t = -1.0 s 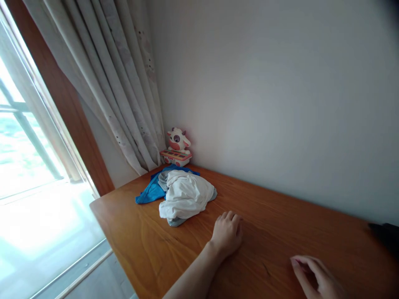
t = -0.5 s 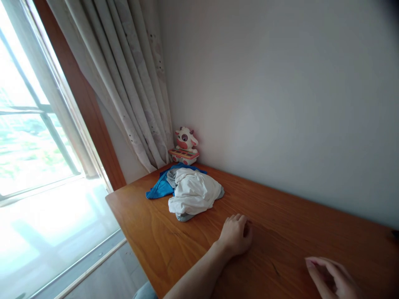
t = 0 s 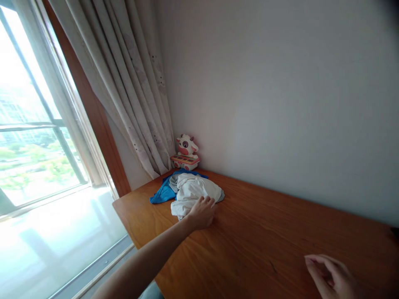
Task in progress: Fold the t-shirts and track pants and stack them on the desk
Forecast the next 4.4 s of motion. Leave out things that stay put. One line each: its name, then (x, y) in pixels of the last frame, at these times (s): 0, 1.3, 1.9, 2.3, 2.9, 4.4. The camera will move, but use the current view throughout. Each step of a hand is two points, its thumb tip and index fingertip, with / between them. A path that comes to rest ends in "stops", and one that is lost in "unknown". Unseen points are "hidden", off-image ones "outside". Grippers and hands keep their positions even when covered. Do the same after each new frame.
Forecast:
white t-shirt with dark graphic print: (195, 193) (303, 246) (300, 236) (285, 238) (297, 251) (291, 263)
left hand: (213, 219)/(217, 210) (296, 216)/(297, 226) (281, 237)/(280, 243) unknown
right hand: (308, 260)/(308, 260) (314, 261)/(317, 251) (317, 261)/(316, 255) (310, 265)/(316, 254) (339, 260)/(318, 256) unknown

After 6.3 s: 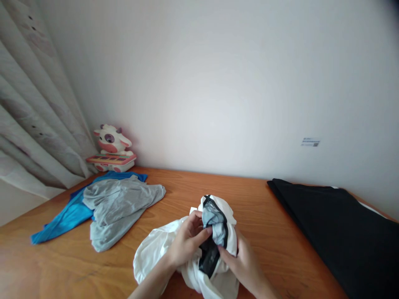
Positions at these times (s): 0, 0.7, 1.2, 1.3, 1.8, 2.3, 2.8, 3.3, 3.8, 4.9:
white t-shirt with dark graphic print: (209, 248) (217, 237) (222, 232) (229, 228) (225, 232) (219, 247) (221, 241) (216, 237) (215, 236) (225, 234)
left hand: (210, 227)/(207, 223) (187, 205)/(182, 193) (193, 215)/(192, 211) (183, 204)/(181, 201) (209, 244)/(206, 237) (209, 241)/(209, 230) (184, 216)/(188, 212) (200, 229)/(202, 213) (208, 231)/(208, 226) (197, 219)/(198, 206)
right hand: (219, 247)/(217, 229) (244, 221)/(245, 219) (247, 223)/(246, 218) (262, 219)/(262, 213) (242, 226)/(245, 223) (231, 235)/(234, 222) (263, 214)/(263, 215) (238, 224)/(242, 222) (240, 238)/(232, 224) (237, 243)/(225, 235)

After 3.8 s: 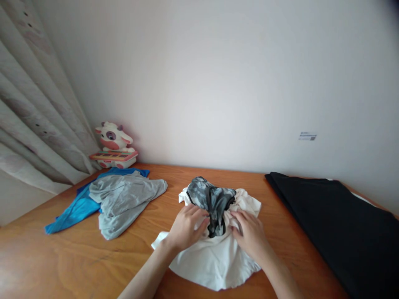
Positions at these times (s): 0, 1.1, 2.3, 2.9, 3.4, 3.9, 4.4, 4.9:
white t-shirt with dark graphic print: (215, 224) (224, 223) (231, 242) (218, 245) (216, 247) (216, 253) stops
left hand: (208, 220)/(208, 215) (198, 209)/(198, 198) (185, 204)/(186, 203) (191, 202)/(188, 204) (176, 206)/(180, 203) (185, 205)/(188, 206) (179, 204)/(183, 200) (180, 212)/(185, 198)
right hand: (238, 226)/(230, 214) (235, 230)/(224, 223) (241, 217)/(241, 214) (242, 218)/(244, 214) (268, 211)/(269, 210) (239, 219)/(243, 217) (255, 212)/(250, 204) (260, 210)/(256, 205)

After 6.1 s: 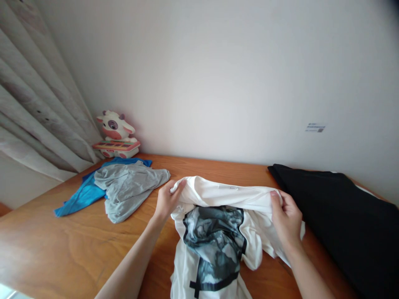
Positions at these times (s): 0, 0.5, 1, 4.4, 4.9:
white t-shirt with dark graphic print: (217, 236) (217, 238) (217, 236) (218, 216) (220, 217)
left hand: (184, 183)/(180, 192) (190, 192)/(190, 193) (178, 193)/(187, 192) (177, 177)/(174, 177) (157, 174)/(156, 177)
right hand: (272, 193)/(271, 192) (266, 195)/(266, 194) (272, 197)/(269, 191) (245, 198)/(248, 196) (247, 198)/(249, 196)

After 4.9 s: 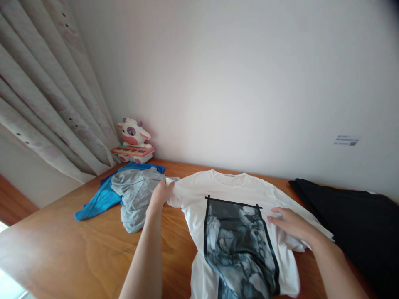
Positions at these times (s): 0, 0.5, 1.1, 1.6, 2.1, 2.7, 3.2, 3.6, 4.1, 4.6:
white t-shirt with dark graphic print: (239, 235) (239, 236) (235, 230) (232, 226) (225, 225) (231, 228) (234, 235) (236, 238) (238, 234) (244, 236)
left hand: (172, 182)/(170, 185) (178, 181)/(179, 177) (205, 197)/(192, 185) (256, 231)/(245, 208) unknown
right hand: (269, 216)/(270, 213) (264, 208)/(266, 203) (260, 208)/(262, 200) (285, 204)/(290, 199) (290, 211)/(294, 209) (302, 209)/(300, 200) (294, 231)/(290, 228) (281, 278)/(299, 297) (271, 238)/(270, 251) (284, 244)/(272, 236)

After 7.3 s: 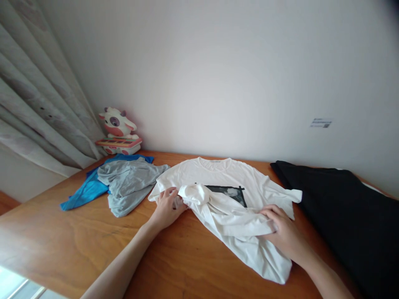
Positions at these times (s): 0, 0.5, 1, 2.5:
white t-shirt with dark graphic print: (228, 209) (227, 210) (227, 212) (225, 225)
left hand: (187, 204)/(182, 198) (190, 209)/(186, 190) (178, 211)/(174, 202) (180, 200)/(184, 192)
right hand: (259, 229)/(258, 221) (268, 221)/(262, 205) (277, 220)/(266, 208) (262, 213)/(255, 213)

